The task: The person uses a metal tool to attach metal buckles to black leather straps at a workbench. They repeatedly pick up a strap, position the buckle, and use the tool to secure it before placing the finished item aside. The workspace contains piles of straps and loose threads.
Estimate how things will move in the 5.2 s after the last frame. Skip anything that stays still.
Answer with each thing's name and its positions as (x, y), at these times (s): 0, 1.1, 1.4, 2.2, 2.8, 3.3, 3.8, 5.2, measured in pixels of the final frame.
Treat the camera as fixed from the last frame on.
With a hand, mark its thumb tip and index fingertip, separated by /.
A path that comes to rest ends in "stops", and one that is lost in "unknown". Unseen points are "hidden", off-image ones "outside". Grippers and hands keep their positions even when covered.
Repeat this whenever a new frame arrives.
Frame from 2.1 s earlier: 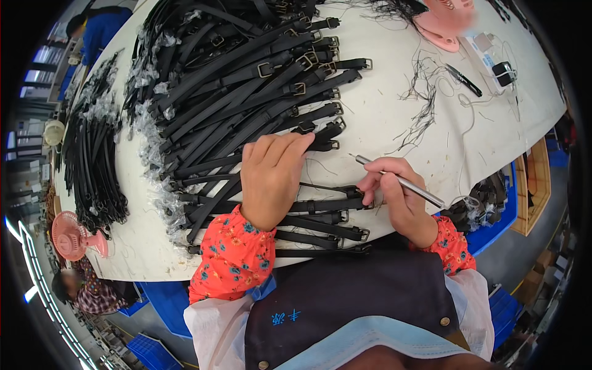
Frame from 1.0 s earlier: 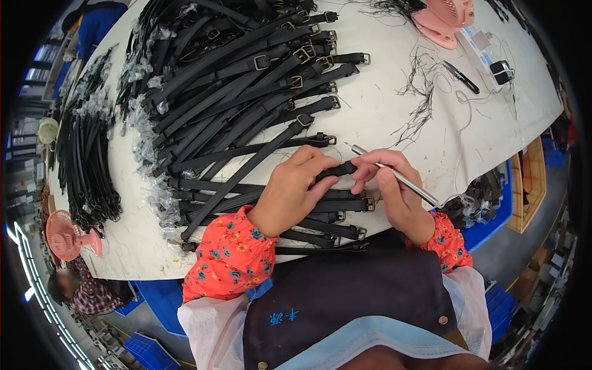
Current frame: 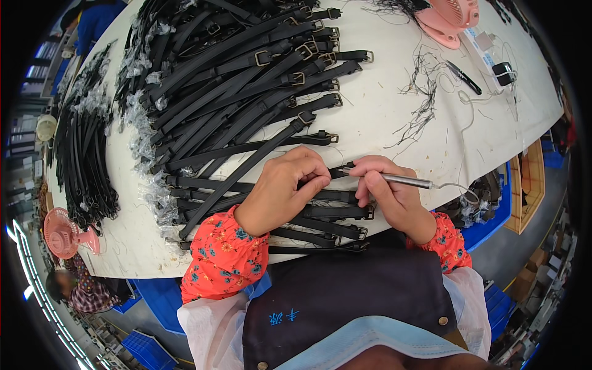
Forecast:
left hand: (322, 182)/(323, 178) (326, 181)/(327, 177) (325, 174)/(326, 169) (325, 168)/(323, 157) (326, 184)/(324, 178) (329, 174)/(331, 169) (327, 171)/(327, 166) (324, 168)/(326, 164)
right hand: (367, 175)/(351, 175) (372, 169)/(354, 166) (373, 172)/(354, 170) (376, 173)/(355, 172) (381, 169)/(363, 161) (381, 169)/(361, 167) (368, 175)/(353, 177) (366, 173)/(352, 173)

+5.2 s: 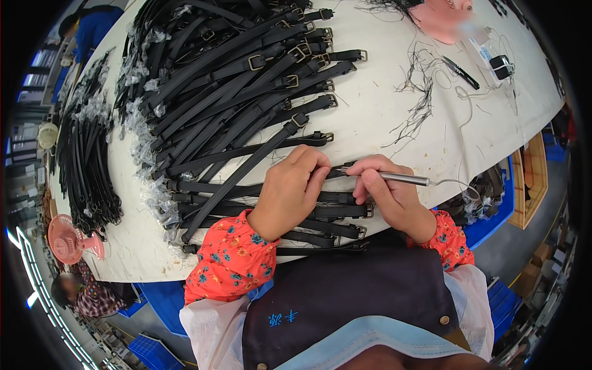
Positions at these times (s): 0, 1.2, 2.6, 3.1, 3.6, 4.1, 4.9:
corded metal pen tool: (387, 176) (389, 173) (365, 174) (372, 169) (365, 175) (364, 175) (398, 161)
black buckled strap: (246, 203) (284, 197) hidden hidden hidden hidden hidden
black buckled strap: (242, 170) (212, 201) (318, 182) (301, 179) (269, 193) (246, 180) (246, 186)
left hand: (322, 169)/(324, 165) (278, 150)/(281, 132) (329, 187)/(325, 169) (306, 185)/(312, 167) (252, 199)/(247, 183) (213, 174)/(203, 163) (328, 174)/(335, 155)
right hand: (363, 173)/(350, 174) (371, 171)/(353, 165) (354, 178)/(348, 155) (354, 172)/(353, 151) (351, 172)/(346, 159) (350, 173)/(346, 160) (384, 156)/(378, 131)

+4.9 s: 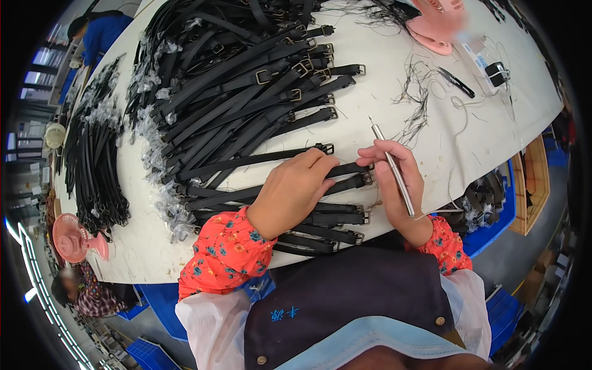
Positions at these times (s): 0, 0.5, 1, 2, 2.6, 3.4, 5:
corded metal pen tool: (393, 168) (408, 170) (405, 168) hidden (398, 170) stops
black buckled strap: (252, 192) (266, 188) (265, 187) (266, 188) (263, 188) (258, 189) (267, 182)
left hand: (328, 182)/(334, 164) (333, 177)/(338, 169) (337, 170)/(338, 164) (336, 169)/(337, 165) (334, 162)/(332, 158) (333, 172)/(330, 162) (335, 171)/(338, 162)
right hand: (380, 164)/(374, 141) (392, 164)/(373, 156) (387, 165)/(369, 166) unknown

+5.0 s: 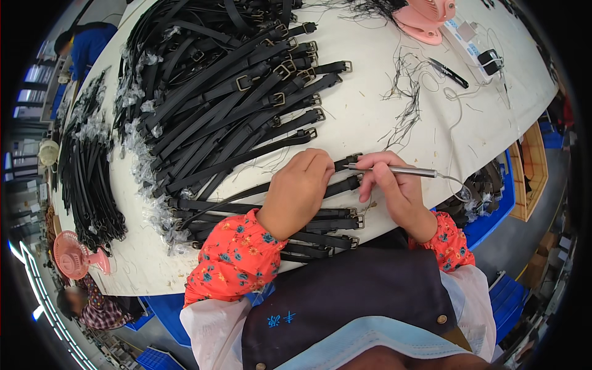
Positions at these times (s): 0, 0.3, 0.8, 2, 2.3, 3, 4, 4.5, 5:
black buckled strap: (257, 190) (257, 189) (259, 188) (257, 189) (257, 189) (245, 208) hidden hidden hidden
black buckled strap: (240, 159) (240, 159) (240, 159) (240, 159) (240, 159) (240, 159) (255, 177) stops
left hand: (326, 174)/(329, 164) (332, 179)/(335, 163) (327, 172)/(328, 165) (327, 166)/(327, 163) (328, 165)/(327, 162) (332, 204)/(336, 197) (327, 182)/(329, 165) (324, 174)/(323, 168) (325, 173)/(323, 166)
right hand: (378, 166)/(359, 165) (379, 165)/(359, 164) (373, 169)/(355, 169) (368, 171)/(353, 170) (366, 172)/(351, 170) (374, 168)/(358, 159) (377, 170)/(359, 160) (372, 172)/(355, 171) (368, 174)/(352, 173)

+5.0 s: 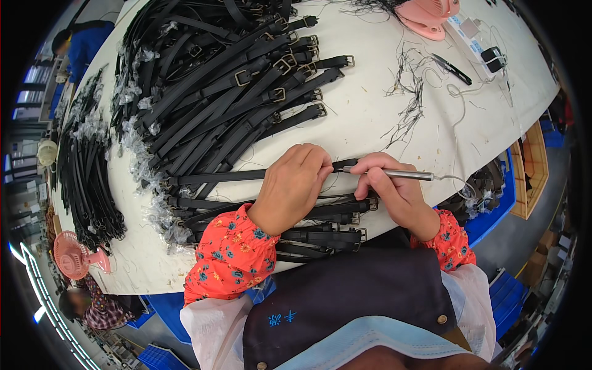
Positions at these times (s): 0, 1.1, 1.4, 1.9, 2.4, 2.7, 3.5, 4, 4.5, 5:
corded metal pen tool: (390, 173) (389, 172) (390, 172) (397, 166) (400, 165) (398, 169) (393, 172) stops
right hand: (370, 172)/(354, 170) (368, 170)/(353, 167) (368, 170)/(352, 167) (382, 163)/(363, 154) (386, 163)/(366, 150) (384, 166)/(363, 157) (372, 170)/(355, 172) stops

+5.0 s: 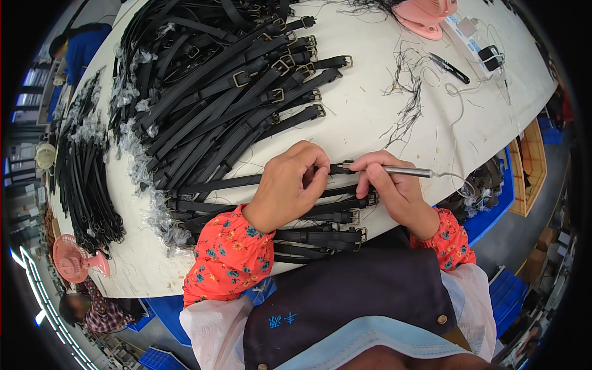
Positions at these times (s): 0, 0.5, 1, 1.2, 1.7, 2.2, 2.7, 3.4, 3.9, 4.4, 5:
corded metal pen tool: (390, 169) (391, 168) (367, 178) (367, 177) (392, 155) (421, 131) (388, 101) (389, 99) (377, 101) (302, 114) (286, 126)
black buckled strap: (253, 179) (237, 207) (272, 201) (273, 192) hidden hidden hidden hidden hidden hidden hidden
small bundle of black straps: (291, 235) (291, 235) (273, 227) (273, 225) (276, 216) (262, 146) (248, 157) (262, 219) (262, 224) (241, 239) (238, 229)
large bundle of black straps: (230, 108) (230, 108) (230, 108) (230, 108) (230, 108) (230, 108) (235, 104) (254, 157) (249, 159) (241, 162) (224, 163)
left hand: (322, 169)/(323, 166) (336, 200)/(337, 190) (273, 266)/(272, 196) (279, 249)/(265, 187) (262, 227)/(268, 203) (246, 168)/(255, 132) (236, 103)/(214, 70) (244, 138)/(244, 121) (250, 111)/(247, 93) (227, 178)/(222, 155) (216, 258)/(217, 231)
right hand: (370, 168)/(353, 168) (373, 165)/(357, 155) (350, 182)/(341, 177) (350, 180)/(341, 175) (377, 151)/(365, 143) (409, 120)/(392, 115) (373, 94)/(358, 89) (369, 93)/(359, 81) (358, 100)/(351, 86) (287, 126)/(282, 114) (266, 146)/(271, 123)

